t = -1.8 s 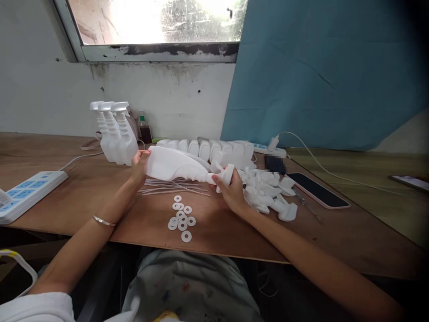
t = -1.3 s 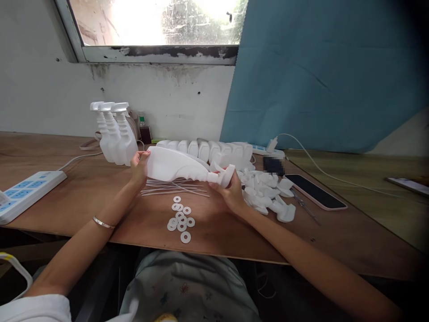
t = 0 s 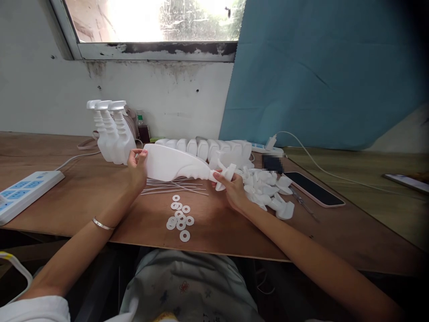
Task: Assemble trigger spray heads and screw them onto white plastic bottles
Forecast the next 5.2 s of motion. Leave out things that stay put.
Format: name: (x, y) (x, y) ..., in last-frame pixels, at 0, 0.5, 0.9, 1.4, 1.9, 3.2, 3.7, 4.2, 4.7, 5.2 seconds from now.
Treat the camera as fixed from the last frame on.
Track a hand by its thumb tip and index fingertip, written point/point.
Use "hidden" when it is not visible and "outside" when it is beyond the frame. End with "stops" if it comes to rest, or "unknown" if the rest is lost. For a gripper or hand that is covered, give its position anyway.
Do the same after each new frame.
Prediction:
white plastic bottle: (172, 164) (172, 164) (171, 163) (166, 163) (173, 169) (159, 171) (143, 168) (111, 163) (114, 160) (133, 146)
white trigger spray head: (226, 175) (222, 183) (223, 175) (221, 177) (222, 176) (220, 181) (189, 155) (93, 112) (81, 115) (121, 108)
left hand: (146, 151)/(143, 154) (148, 149)/(145, 153) (147, 149)/(144, 152) (140, 152)/(134, 150) (153, 152)/(149, 158) (199, 177)/(216, 166) (177, 165)/(177, 147) (118, 141)/(107, 135) (119, 159)/(105, 155) (141, 149)/(124, 141)
right hand: (215, 173)/(214, 173) (210, 182)/(212, 177) (210, 180)/(213, 172) (214, 172)/(211, 178) (209, 182)/(211, 175) (210, 180)/(209, 176) (219, 173)/(208, 177) (215, 176)/(211, 180) (215, 177)/(212, 181) (214, 178)/(211, 184)

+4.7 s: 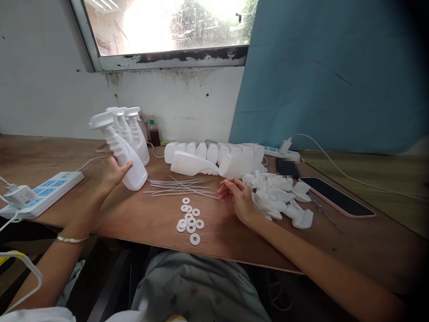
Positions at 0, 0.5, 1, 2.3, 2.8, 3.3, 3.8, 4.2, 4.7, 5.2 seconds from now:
white plastic bottle: (128, 163) (145, 149) (146, 145) (148, 148) stops
white trigger spray head: (103, 122) (137, 114) (140, 112) stops
white ring washer: (186, 200) (186, 200) (186, 200) (185, 203) (188, 196) (201, 195) (206, 193) hidden hidden hidden
left hand: (133, 162)/(120, 158) (153, 152)/(137, 144) (153, 150)/(138, 148) (187, 212)/(189, 205) (192, 194)/(193, 193) (204, 195)/(206, 191) (207, 198)/(205, 193) (207, 204)/(205, 199) (207, 201)/(204, 196) (207, 200)/(206, 195)
right hand: (226, 180)/(222, 185) (224, 182)/(221, 187) (223, 183)/(220, 189) (245, 182)/(245, 175) (237, 184)/(233, 185) (207, 204)/(206, 194) (206, 198)/(210, 193) (208, 202)/(208, 200) (206, 201)/(208, 193) (205, 201)/(208, 186)

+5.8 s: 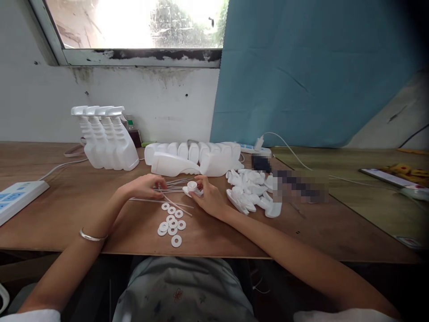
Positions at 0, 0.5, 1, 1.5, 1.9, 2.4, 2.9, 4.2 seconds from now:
white trigger spray head: (192, 189) (194, 188) (194, 188) (193, 188) (191, 189) (183, 197) stops
thin white dip tube: (176, 205) (172, 187) (143, 212) (145, 214) (152, 187) (169, 148) (171, 146) (167, 150)
left hand: (165, 195)/(167, 190) (159, 183)/(159, 185) (168, 181)/(168, 186) (150, 216)/(141, 213) (157, 185)/(155, 187) (178, 182)/(175, 178) (182, 186)/(177, 181) (184, 192)/(177, 191)
right hand: (191, 192)/(195, 180) (193, 191)/(197, 179) (194, 190)/(197, 179) (196, 191)/(192, 182) (191, 196)/(190, 183) (185, 204)/(182, 189) stops

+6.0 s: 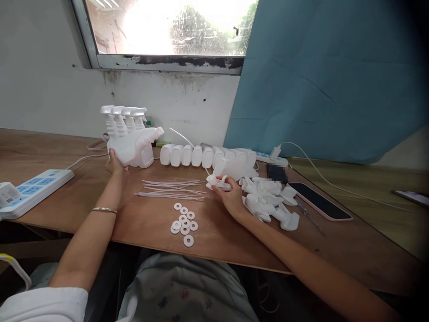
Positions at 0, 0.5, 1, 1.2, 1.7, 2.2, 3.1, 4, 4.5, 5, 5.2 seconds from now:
white plastic bottle: (130, 146) (142, 152) (173, 166) (175, 166) (176, 167) (178, 168) (176, 166) (165, 175) (158, 172) (136, 160) (131, 159)
white trigger spray head: (217, 182) (217, 184) (218, 184) (220, 184) (221, 187) (224, 185) (221, 188) (217, 192) (213, 193) (142, 117) (122, 114)
thin white dip tube: (192, 145) (190, 160) hidden hidden hidden hidden hidden hidden hidden hidden hidden
left hand: (112, 145)/(122, 152) (123, 144)/(125, 148) (156, 153)/(156, 158) (157, 154)/(157, 159) (159, 154)/(159, 160) (160, 155)/(160, 160) (156, 152)/(158, 155) (200, 190)/(214, 177) (193, 182)/(199, 186) (152, 145)/(143, 131) (139, 135)/(134, 124)
right hand: (215, 185)/(217, 180) (215, 186)/(217, 179) (211, 189)/(215, 182) (212, 188)/(217, 181) (209, 193)/(218, 182) (210, 189)/(219, 180) (215, 182)/(211, 185) (210, 188)/(208, 185) (206, 194)/(203, 189) (213, 186)/(206, 191) (212, 186)/(206, 192)

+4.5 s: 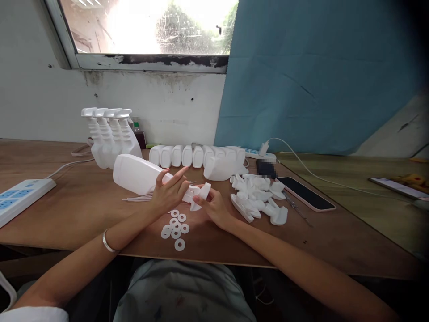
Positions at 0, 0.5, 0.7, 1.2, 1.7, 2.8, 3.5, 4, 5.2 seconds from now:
white plastic bottle: (142, 176) (121, 165) (116, 163) (119, 158) (136, 154) (141, 153) stops
white trigger spray head: (200, 195) (125, 119) (102, 117) (116, 117) (129, 116) (135, 116) stops
white ring washer: hidden hidden (175, 213) (175, 213) (175, 213) (176, 212) (179, 201) (190, 195) (194, 194)
left hand: (182, 184)/(188, 187) (137, 147)/(126, 134) (123, 138)/(117, 127) (119, 177)/(110, 166) (138, 172)/(130, 166) (174, 216)/(176, 211) (181, 211)/(181, 202) (193, 207)/(192, 196) (193, 205)/(193, 194)
right hand: (195, 195)/(193, 191) (201, 187)/(196, 192) (201, 187)/(196, 193) (196, 192)/(195, 194) (194, 194)/(194, 195) (212, 195)/(203, 192) (190, 206)/(191, 197) (191, 203)/(192, 195) (192, 202)/(198, 190)

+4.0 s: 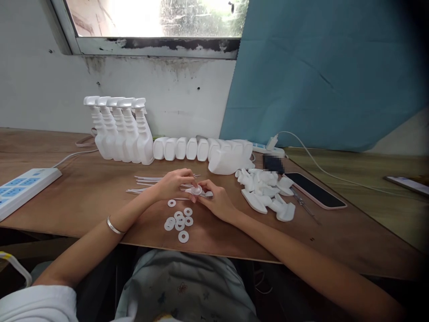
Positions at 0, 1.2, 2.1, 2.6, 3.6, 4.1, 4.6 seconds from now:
white trigger spray head: (199, 191) (200, 190) (200, 193) (200, 193) (202, 187) (205, 184) (200, 190)
thin white dip tube: hidden hidden hidden hidden (163, 196) (157, 169) (177, 153)
left hand: (197, 201)/(197, 189) (197, 199)/(197, 188) (196, 198)/(193, 194) (196, 195)/(195, 192) (155, 199)/(155, 194) (163, 166)/(161, 166) (180, 175)/(178, 174)
right hand: (195, 196)/(197, 188) (196, 195)/(202, 183) (196, 198)/(197, 194) (196, 197)/(199, 191) (200, 190)/(205, 181) (202, 186)/(208, 175) (198, 192)/(198, 182)

